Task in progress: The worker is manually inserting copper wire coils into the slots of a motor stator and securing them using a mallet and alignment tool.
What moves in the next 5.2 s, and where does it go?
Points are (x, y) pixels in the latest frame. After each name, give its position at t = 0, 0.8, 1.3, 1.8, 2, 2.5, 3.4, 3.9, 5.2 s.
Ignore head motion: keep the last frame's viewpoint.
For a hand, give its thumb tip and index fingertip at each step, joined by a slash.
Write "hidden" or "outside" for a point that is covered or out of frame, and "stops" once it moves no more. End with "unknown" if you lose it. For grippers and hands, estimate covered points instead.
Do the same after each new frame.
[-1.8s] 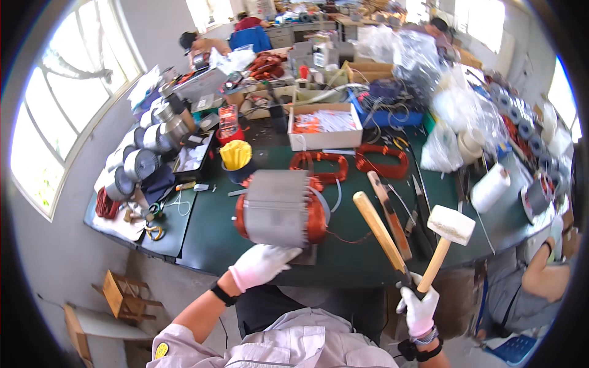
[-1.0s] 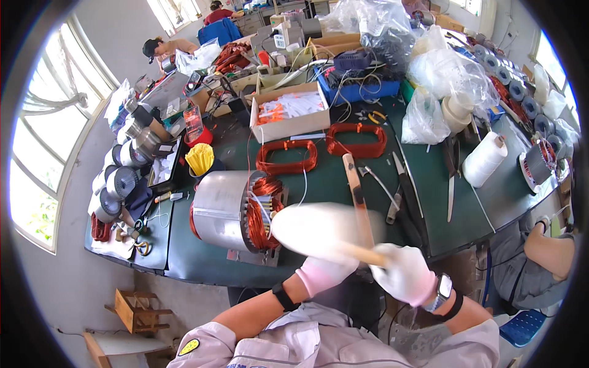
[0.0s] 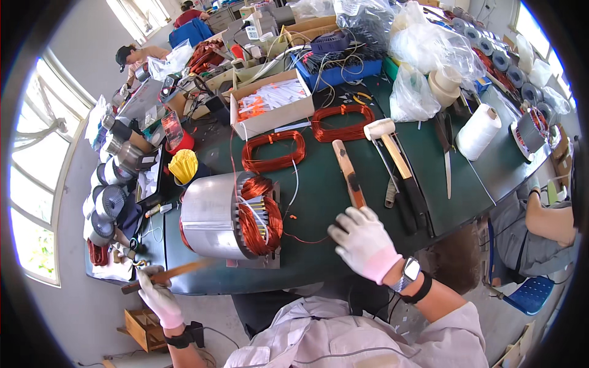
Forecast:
steel motor stator with copper windings: (227, 216) (235, 225) (241, 231) (240, 231) (241, 229) (240, 227) (234, 233) (231, 235) (223, 232)
white-headed mallet: (388, 143) (385, 142) (397, 154) (396, 159) (399, 158) (414, 144) (440, 139) stops
bamboo alignment tool with black handle: (168, 274) (177, 226) stops
flat brown wooden paddle: (349, 175) (363, 152) (384, 172) (385, 178) (388, 177) (406, 163) (440, 172) stops
left hand: (147, 271)/(160, 269) (274, 279)/(269, 260) (228, 277)/(224, 262) (230, 278)/(228, 264) (230, 275)/(228, 263) (230, 273)/(229, 264) (224, 276)/(225, 270) (223, 277)/(224, 270) (219, 275)/(222, 274)
right hand: (343, 248)/(337, 230) (380, 185)/(378, 169) (407, 207)/(417, 171) (412, 213)/(422, 173) (412, 210)/(422, 174) (427, 199)/(437, 164) (318, 222)/(311, 216) (336, 249)/(340, 239) (338, 259)/(331, 261)

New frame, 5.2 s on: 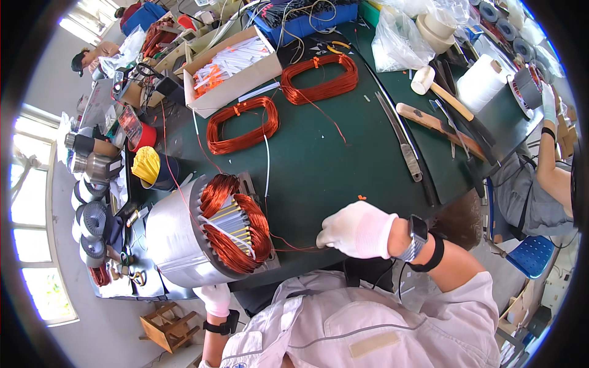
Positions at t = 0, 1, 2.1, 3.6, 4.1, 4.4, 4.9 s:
steel motor stator with copper windings: (202, 230) (221, 226) (203, 223) (214, 217) (213, 219) (207, 218) (201, 221)
copper wire coil: (318, 77) (335, 95) (367, 165) (364, 159) (358, 151) (347, 146) (349, 152)
copper wire coil: (318, 81) (336, 99) (367, 169) (360, 174) (357, 161) stops
white-sleeved lead wire: (268, 166) (268, 166) (300, 196) (292, 243) stops
left hand: (212, 272)/(214, 270) (221, 273)/(218, 261) (214, 267)/(216, 264) (219, 266)/(217, 261) (216, 267)/(217, 262) (208, 266)/(206, 260) (200, 269)/(198, 262)
right hand: (333, 241)/(326, 242) (336, 121)/(337, 108) (310, 246)/(305, 242) (340, 196)/(342, 190) (356, 132)/(354, 131) (336, 129)/(335, 129) (341, 131)/(341, 128)

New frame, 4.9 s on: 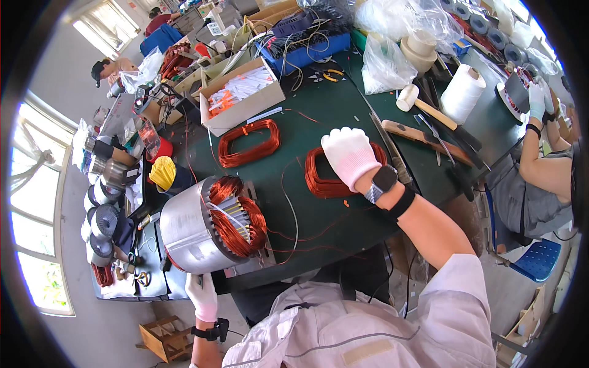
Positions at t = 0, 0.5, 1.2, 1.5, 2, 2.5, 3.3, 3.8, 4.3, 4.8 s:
steel motor stator with copper windings: (208, 225) (224, 239) stops
copper wire coil: (343, 168) (329, 146) (324, 148) (319, 161) (298, 161) (291, 145) (287, 141) (275, 148) (279, 148) (276, 157)
white-sleeved lead wire: (295, 221) (295, 221) (295, 221) hidden hidden hidden (279, 230) (276, 220) stops
left hand: (203, 271)/(202, 265) (123, 254)/(121, 237) (232, 144)/(247, 122) (272, 149)/(278, 141) (255, 149)/(270, 121) (228, 108)/(250, 147) (253, 94)/(262, 133) (261, 128)/(260, 149) (259, 133)/(260, 148) (257, 140)/(259, 157)
right hand: (334, 148)/(334, 145) (346, 138)/(339, 129) (339, 150)/(329, 136) (315, 165)/(308, 152) (302, 169)/(308, 153) (288, 219)/(293, 199) (280, 219)/(277, 217) (274, 249)/(271, 238) (273, 248)/(267, 242) (278, 252)/(271, 240)

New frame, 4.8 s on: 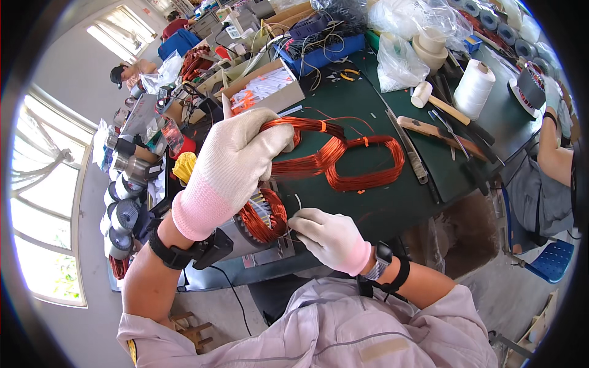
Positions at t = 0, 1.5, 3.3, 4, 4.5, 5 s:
copper wire coil: (298, 147) (296, 145) (296, 148) (289, 147) (302, 167) (300, 190)
white-sleeved lead wire: (299, 206) (295, 220) stops
left hand: (282, 129)/(283, 145) (283, 138)/(281, 127) (275, 159)/(268, 150) (265, 166)/(257, 167) (182, 199)/(190, 174) (177, 272)/(183, 250)
right hand: (298, 241)/(291, 228) (317, 139)/(307, 118) (275, 181)/(274, 184) (280, 190)/(312, 120) (286, 192)/(312, 146) (284, 208)/(288, 174)

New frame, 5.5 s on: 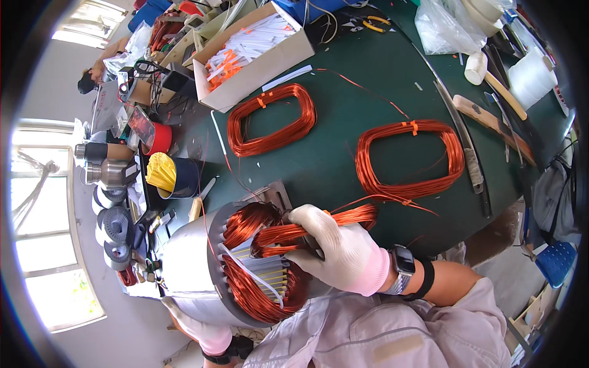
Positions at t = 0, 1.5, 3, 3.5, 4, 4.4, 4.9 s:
copper wire coil: (313, 230) (305, 247) (280, 226) (274, 250) (259, 241) hidden hidden
white-sleeved lead wire: (326, 288) (326, 288) (326, 288) (326, 288) (326, 288) (317, 283) (313, 279)
right hand: (292, 254)/(287, 216) (292, 260)/(265, 245) (280, 266)/(280, 256) (284, 258)/(281, 248) (281, 251)/(269, 233) (323, 294)/(305, 253) (311, 308)/(299, 257)

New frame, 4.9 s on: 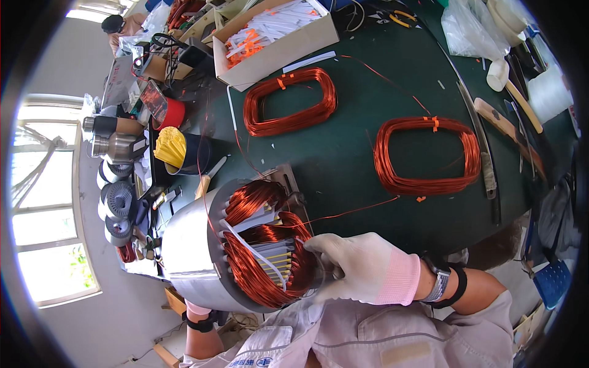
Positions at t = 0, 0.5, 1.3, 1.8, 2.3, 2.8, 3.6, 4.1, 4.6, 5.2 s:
steel motor stator with copper windings: (230, 247) (230, 247) (230, 247) (244, 232) (254, 222) (274, 209) (286, 205) (288, 208) (291, 202) (278, 216)
white-sleeved lead wire: (322, 269) (314, 262) (306, 237) (314, 246) hidden hidden hidden hidden hidden hidden
right hand: (316, 299)/(308, 244) (312, 278)/(305, 235) (307, 239)/(306, 224) (338, 262)/(326, 243) (306, 221)/(288, 211) (309, 207)/(285, 185) (313, 198)/(292, 169) (308, 207)/(290, 174) stops

